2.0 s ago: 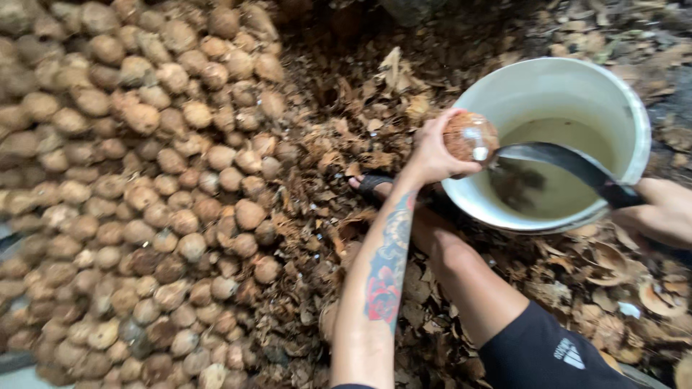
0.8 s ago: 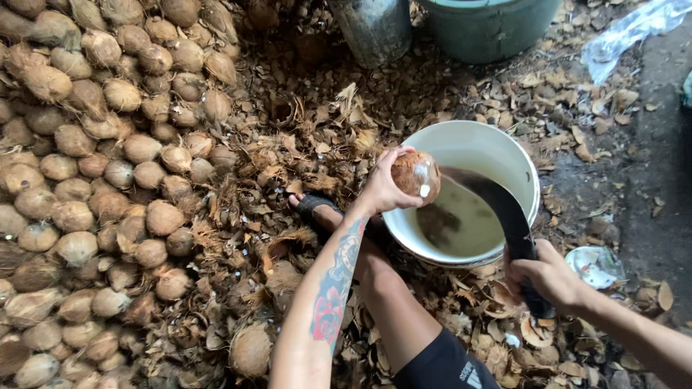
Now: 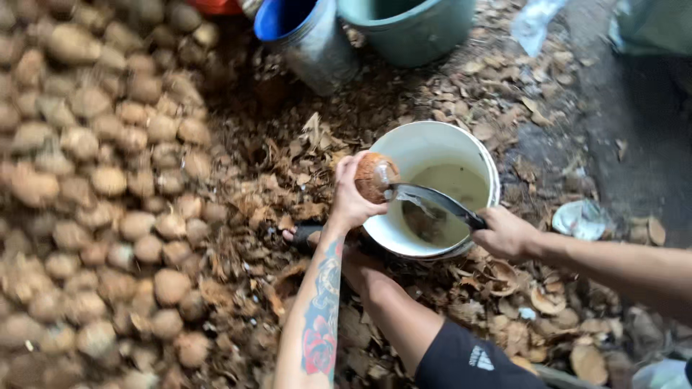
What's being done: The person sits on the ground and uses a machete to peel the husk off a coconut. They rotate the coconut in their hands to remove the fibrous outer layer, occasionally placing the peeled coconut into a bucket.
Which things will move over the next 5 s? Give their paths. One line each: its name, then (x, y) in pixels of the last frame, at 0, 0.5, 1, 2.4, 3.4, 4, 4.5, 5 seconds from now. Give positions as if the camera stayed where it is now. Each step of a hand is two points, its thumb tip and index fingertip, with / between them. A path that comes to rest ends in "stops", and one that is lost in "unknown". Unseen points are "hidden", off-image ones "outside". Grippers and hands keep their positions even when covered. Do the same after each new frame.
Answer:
brown coconut with white spots: (375, 177) (369, 177) (375, 182) (380, 183) (386, 177) (374, 168) (374, 164) (381, 161)
curved machete with black handle: (446, 203) (447, 195) (448, 197) (448, 204) (471, 186) (460, 182) (460, 180) (468, 177)
left hand: (391, 212)/(373, 156) (389, 209)/(365, 153) (393, 213)/(374, 159) (385, 221)/(377, 163) (399, 214)/(382, 154) (391, 211)/(373, 146) (389, 204)/(373, 143) (393, 200)/(383, 142)
right hand: (481, 249)/(488, 255) (482, 230)/(485, 235) (479, 228)/(468, 229) (481, 244)/(484, 247) (501, 223)/(517, 239) (489, 220)/(502, 236) (490, 214)/(509, 233) (498, 219)/(511, 231)

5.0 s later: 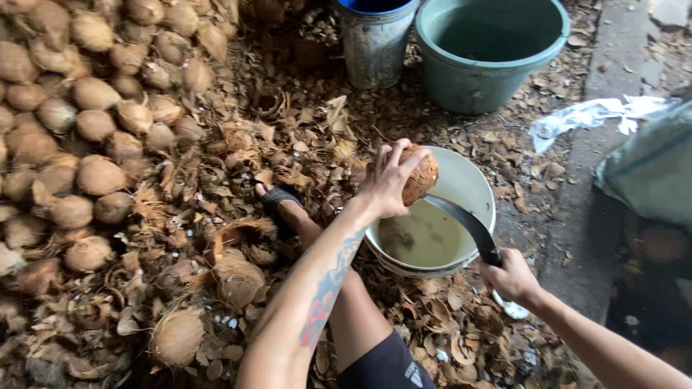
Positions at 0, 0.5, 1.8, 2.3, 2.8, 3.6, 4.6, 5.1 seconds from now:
brown coconut with white spots: (415, 173) (380, 160) outside outside outside outside outside outside
curved machete with black handle: (471, 225) (466, 182) outside outside outside outside outside outside
left hand: (406, 212)/(428, 157) (399, 184)/(380, 140) outside outside outside outside outside outside
right hand: (480, 272)/(486, 287) (489, 240)/(500, 256) outside outside outside outside outside outside

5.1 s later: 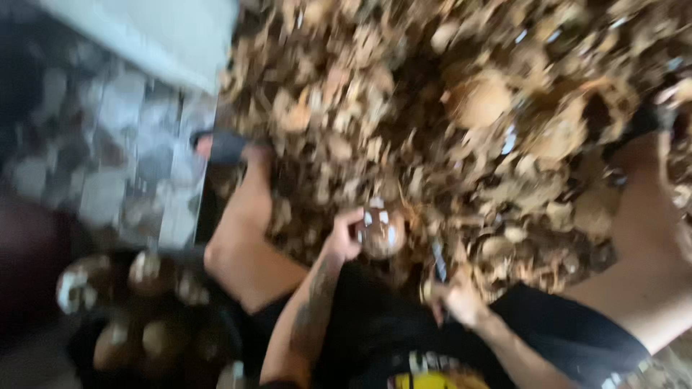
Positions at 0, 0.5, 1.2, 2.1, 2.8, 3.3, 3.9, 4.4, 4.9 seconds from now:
brown coconut with white spots: (379, 231) (368, 223) (366, 222) (374, 217) (376, 224) (375, 246) (369, 229) (366, 208) (375, 214)
curved machete with black handle: (439, 265) (411, 261) (417, 260) (433, 250) (450, 254) (442, 265) (428, 265) (499, 299) (426, 262)
left hand: (369, 233)/(369, 212) (350, 202)/(372, 209) (349, 210)/(360, 210) (353, 199)/(379, 201) (359, 207)/(382, 211) (367, 222)/(380, 219) (353, 209)/(367, 213) (345, 198)/(366, 196) (360, 208)/(370, 198)
right hand: (430, 300)/(435, 305) (419, 298)/(429, 303) (420, 303)/(431, 315) (420, 316)/(424, 308) (443, 295)/(452, 321) (438, 305)/(448, 314) (432, 307)/(442, 317) (427, 341)/(436, 346) (423, 309)/(430, 315)

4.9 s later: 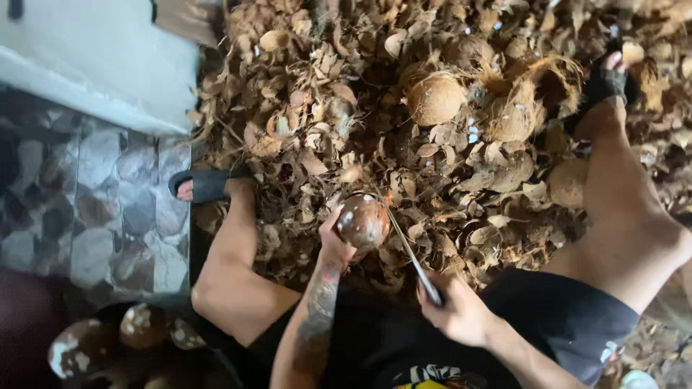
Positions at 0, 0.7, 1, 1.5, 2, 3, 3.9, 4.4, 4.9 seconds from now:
brown coconut with white spots: (362, 220) (361, 225) (360, 229) (355, 220) (352, 226) (352, 224) (350, 222) (352, 223) (359, 235)
curved machete with black handle: (414, 259) (439, 257) (405, 256) (482, 305) (530, 303) (437, 248) (399, 253) (411, 267) (533, 343)
left hand: (346, 218)/(355, 205) (343, 211)/(363, 209) (346, 212)/(357, 212) (337, 211)/(352, 208) (331, 212)/(344, 204) (329, 212)/(355, 205) (325, 217)/(342, 211) (329, 215)/(352, 210) (345, 217)/(360, 216)
right hand: (418, 307)/(427, 311) (421, 316)/(430, 322) (415, 299)/(423, 308) (424, 298)/(423, 310) (429, 295)/(441, 323) (423, 308)/(433, 315) (419, 302)/(416, 304) (423, 296)/(441, 332) (441, 306)/(437, 314)

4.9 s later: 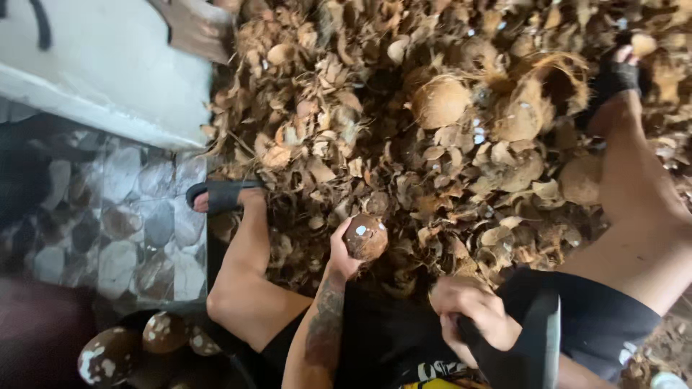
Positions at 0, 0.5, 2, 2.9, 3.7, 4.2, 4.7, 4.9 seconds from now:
brown coconut with white spots: (365, 237) (357, 227) (363, 214) (353, 221) (360, 223) (361, 224) (350, 218) (358, 216)
curved machete with black handle: (535, 340) (459, 234) (411, 249) (430, 220) (411, 278) (428, 230) (413, 234) (436, 273)
left hand: (351, 220)/(367, 218) (338, 217)/(353, 214) (344, 207)/(356, 203) (341, 223)/(344, 210) (348, 212)/(354, 208) (343, 214)/(354, 203) (326, 212)/(350, 204) (337, 208)/(352, 204)
right hand: (443, 305)/(439, 313) (435, 296)/(440, 303) (424, 289)/(424, 276) (424, 297)/(431, 305) (437, 297)/(437, 293) (428, 294)/(434, 300) (429, 285)/(438, 288) (419, 299)/(423, 287)

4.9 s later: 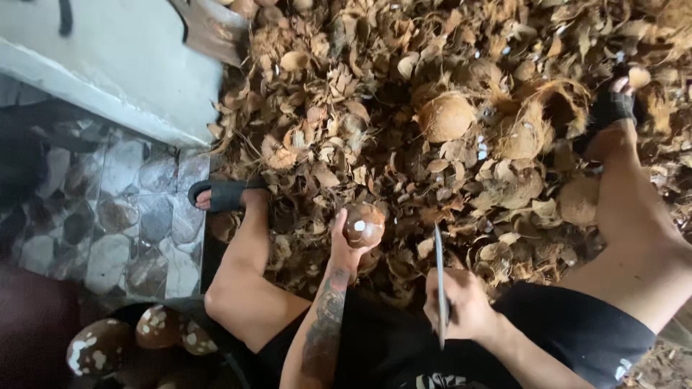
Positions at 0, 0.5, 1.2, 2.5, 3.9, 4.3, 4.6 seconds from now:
brown coconut with white spots: (363, 225) (364, 234) (362, 237) (369, 240) (359, 232) (331, 224) (202, 296)
curved machete with black handle: (441, 283) (426, 243) (435, 254) (431, 253) (424, 226) hidden hidden
left hand: (344, 215)/(358, 213) (349, 216)/(359, 222) (346, 223)/(361, 228) (354, 224)/(364, 222) (338, 218)/(351, 219) (293, 217)/(313, 205) (147, 330)/(169, 300)
right hand: (424, 308)/(428, 297) (431, 300)/(435, 299) (426, 302)/(429, 299) (427, 291)/(432, 295) (427, 253)/(434, 254) (352, 235)/(350, 207) (247, 290)/(223, 261)

